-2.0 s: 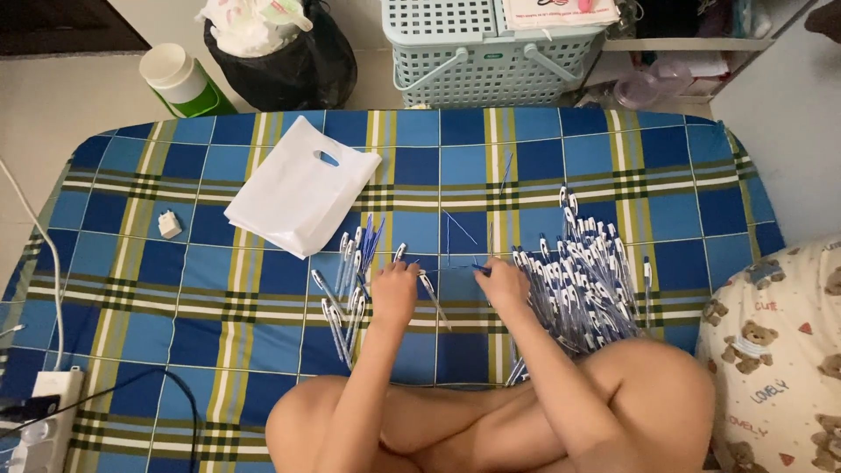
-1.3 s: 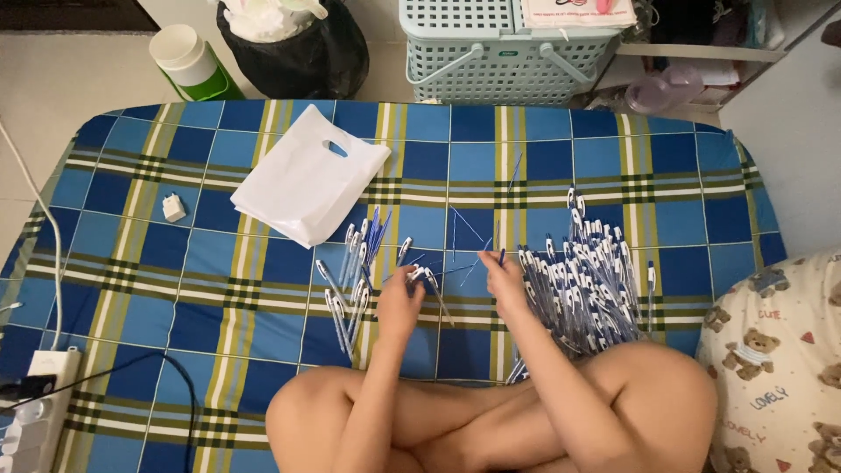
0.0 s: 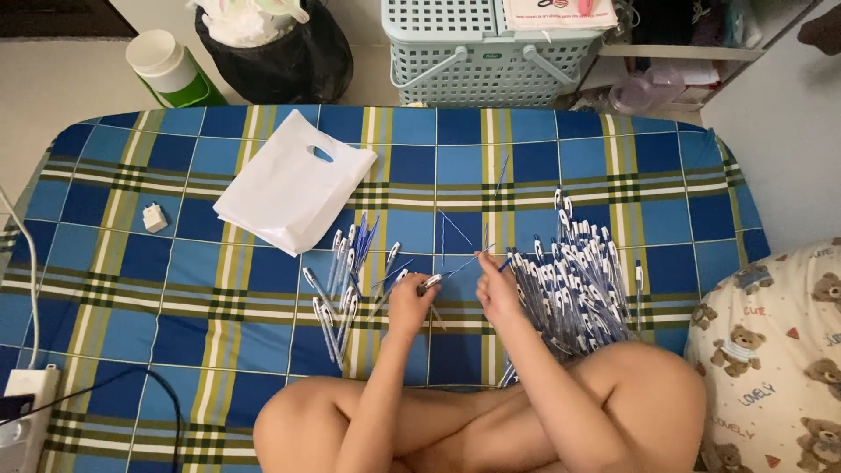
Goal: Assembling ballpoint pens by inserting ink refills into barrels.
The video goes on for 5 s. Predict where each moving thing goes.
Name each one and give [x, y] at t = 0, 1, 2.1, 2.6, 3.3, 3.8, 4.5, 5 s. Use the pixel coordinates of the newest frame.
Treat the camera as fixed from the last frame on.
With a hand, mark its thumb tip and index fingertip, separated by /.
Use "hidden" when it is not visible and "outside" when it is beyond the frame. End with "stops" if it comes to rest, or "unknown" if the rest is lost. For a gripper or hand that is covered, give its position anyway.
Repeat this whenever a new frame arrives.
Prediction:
clear pen barrel with white clip: [427, 284] [423, 288] [433, 300] [434, 294] hidden hidden hidden hidden
clear pen barrel with white clip: [435, 310] [435, 310] [435, 310] [435, 310] [435, 310] [408, 287] [413, 294] [423, 295]
blue pen plunger: [505, 264] [444, 278] hidden hidden hidden hidden hidden hidden
left hand: [436, 283]/[435, 280] [430, 289]/[431, 274] [442, 303]/[437, 298] [439, 301]/[438, 294] [408, 300]/[405, 293] [429, 296]/[414, 282] [412, 301]/[415, 291] [421, 301]/[424, 293]
right hand: [481, 252]/[475, 255] [454, 273]/[450, 276] [440, 283]/[444, 293] [433, 293]/[426, 275] [531, 254]/[543, 240] [440, 280]/[440, 278] [455, 271]/[456, 274] [440, 286]/[428, 283]

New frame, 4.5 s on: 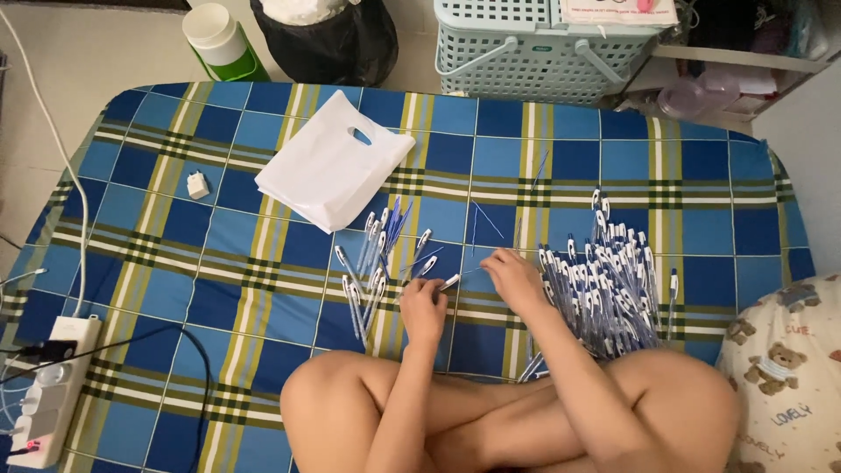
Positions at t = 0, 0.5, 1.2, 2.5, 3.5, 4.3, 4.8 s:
clear pen barrel with white clip: [445, 285] [453, 288] [435, 287] [453, 276] [458, 276] [464, 280] [463, 281]
left hand: [439, 293]/[443, 284] [447, 294]/[452, 286] [382, 276]/[373, 269] [452, 282]/[451, 274] [456, 283]/[454, 275] [461, 286]/[461, 279] [464, 288]/[463, 280]
right hand: [485, 267]/[485, 270] [469, 281]/[457, 276] [465, 276]/[456, 270] [484, 258]/[485, 252] [488, 251]/[493, 253] [486, 257]/[486, 252] [473, 264]/[469, 255]

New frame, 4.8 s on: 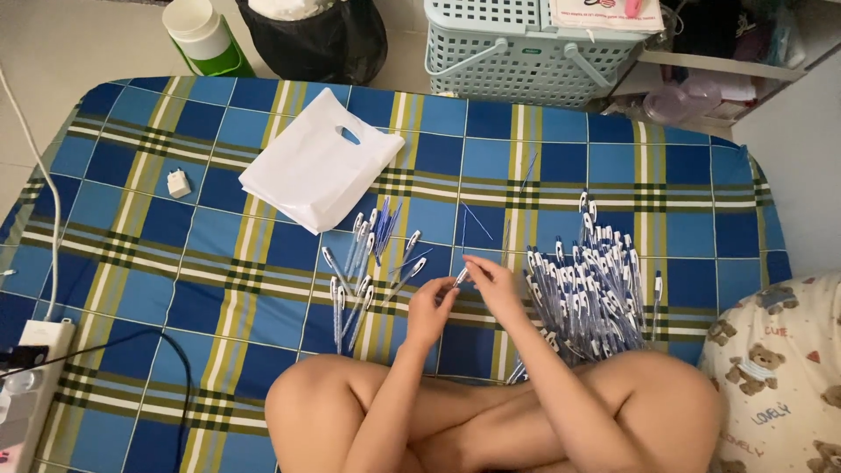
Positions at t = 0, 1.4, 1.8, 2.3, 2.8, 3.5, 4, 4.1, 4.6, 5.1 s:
clear pen barrel with white clip: [406, 251] [458, 267] [456, 272] [458, 273] [441, 264] [406, 252] [416, 254] [422, 256] [438, 268] [446, 272]
blue pen plunger: hidden hidden hidden hidden hidden hidden [402, 231] [417, 223] [464, 251] [474, 257]
thin blue ink refill: [417, 256] hidden [489, 256] [497, 254] hidden hidden hidden hidden hidden hidden
left hand: [458, 288]/[457, 281] [445, 283]/[446, 264] [437, 288]/[443, 272] [436, 289]/[443, 277] [433, 286]/[435, 273] [412, 271]/[414, 266] [417, 274]/[419, 261] [420, 273]/[422, 265] [431, 281]/[433, 272] [434, 284]/[438, 274]
right hand: [467, 264]/[463, 256] [459, 270]/[460, 270] [510, 245]/[511, 248] [523, 241]/[526, 239] [466, 250]/[465, 237] [391, 227]/[385, 228] [404, 233]/[406, 232] [417, 230]/[420, 224] [472, 250]/[466, 245] [479, 260]/[474, 248]

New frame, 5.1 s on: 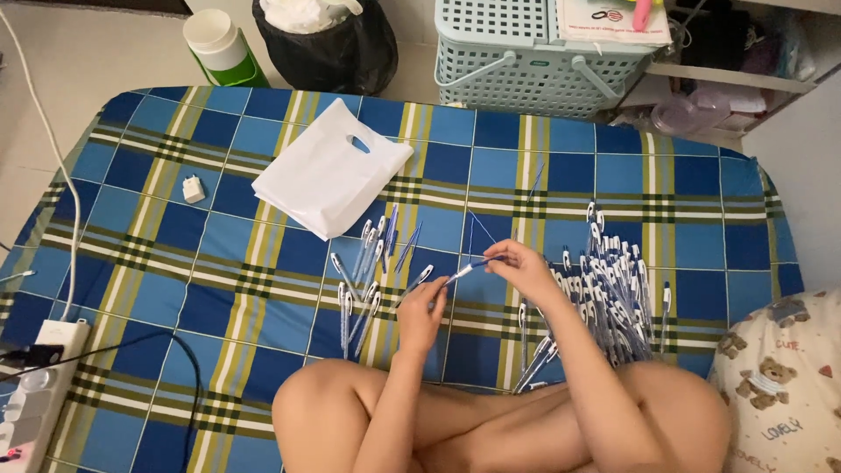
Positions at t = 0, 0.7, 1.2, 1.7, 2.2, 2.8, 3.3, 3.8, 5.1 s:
clear pen barrel with white clip: [415, 285] [415, 285] [415, 285] [415, 281] [422, 288] [420, 285] [419, 280] [422, 280] [399, 270]
left hand: [443, 288]/[448, 278] [449, 290]/[452, 283] [463, 296]/[463, 284] [414, 289]/[411, 277] [416, 295]/[416, 290] [413, 295]/[413, 292] [414, 293]/[413, 288] [418, 291]/[417, 287] [400, 282]/[397, 275]
right hand: [489, 265]/[484, 253] [482, 256]/[474, 250] [471, 267]/[471, 242] [559, 266]/[576, 251] [414, 244]/[424, 229] [427, 247]/[433, 225] [426, 247]/[434, 222] [427, 251]/[434, 224] [403, 238]/[403, 236]

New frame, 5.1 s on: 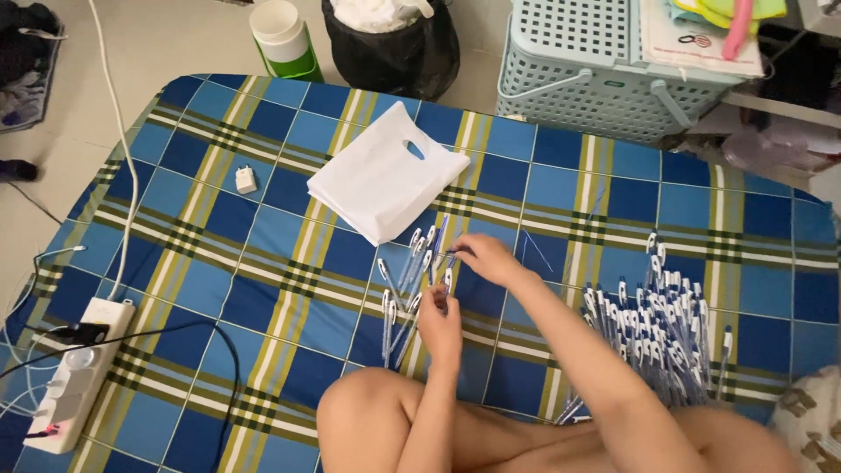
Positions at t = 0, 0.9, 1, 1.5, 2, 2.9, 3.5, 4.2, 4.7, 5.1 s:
clear pen barrel with white clip: [447, 285] [481, 298] [483, 299] [493, 305] [529, 304] hidden hidden hidden hidden hidden
clear pen barrel with white clip: hidden [412, 335] [412, 335] [412, 335] [412, 335] [449, 301] [466, 310] [472, 310] [473, 303] [470, 299]
blue pen plunger: [451, 254] [504, 286] [503, 287] hidden hidden hidden hidden hidden hidden hidden
thin blue ink refill: hidden hidden hidden hidden hidden [457, 250] [490, 284] [495, 272] [491, 266] hidden
left hand: [448, 298]/[445, 290] [470, 304]/[473, 296] [473, 305]/[476, 297] [481, 308]/[485, 303] [489, 314]/[486, 301] [445, 309]/[444, 301] [464, 312]/[463, 308] [467, 312]/[466, 307] [468, 307]/[469, 301] [469, 299]/[471, 293]
right hand: [455, 253]/[454, 251] [507, 283]/[502, 279] [507, 284]/[505, 282] [508, 295]/[508, 293] [530, 284]/[525, 268] [460, 266]/[456, 267] [484, 283]/[491, 269] [489, 278]/[502, 265] [484, 283]/[502, 249] [479, 279]/[480, 262]

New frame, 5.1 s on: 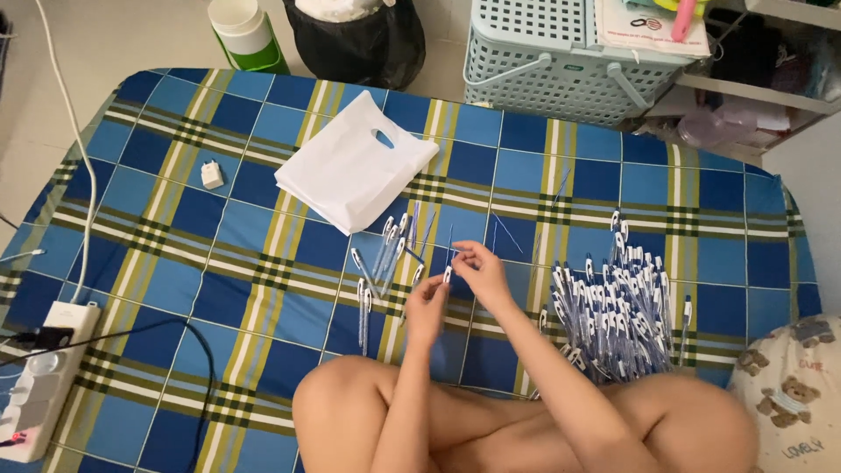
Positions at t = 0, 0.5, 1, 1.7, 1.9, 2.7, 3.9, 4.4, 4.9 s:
clear pen barrel with white clip: [444, 281] [443, 288] [400, 276] [445, 282] [453, 284] [464, 285] hidden hidden hidden
clear pen barrel with white clip: [415, 281] [415, 281] [415, 281] [415, 281] [415, 281] [415, 281] [420, 279] [431, 278] [435, 278]
blue pen plunger: [415, 256] [415, 256] [413, 251] [464, 259] [469, 266] [471, 271] hidden hidden hidden
left hand: [445, 283]/[447, 278] [444, 279]/[445, 271] [405, 274]/[406, 271] [445, 281]/[445, 273] [453, 286]/[452, 276] [460, 289]/[462, 280] [418, 286]/[412, 277] [431, 286]/[430, 281] [437, 284]/[435, 277]
right hand: [454, 262]/[454, 245] [447, 254]/[443, 244] [413, 257]/[415, 255] [465, 246]/[462, 242] [475, 251]/[473, 247] [474, 262]/[469, 258] [465, 250]/[471, 244] [447, 249]/[458, 238] [443, 259]/[458, 236]

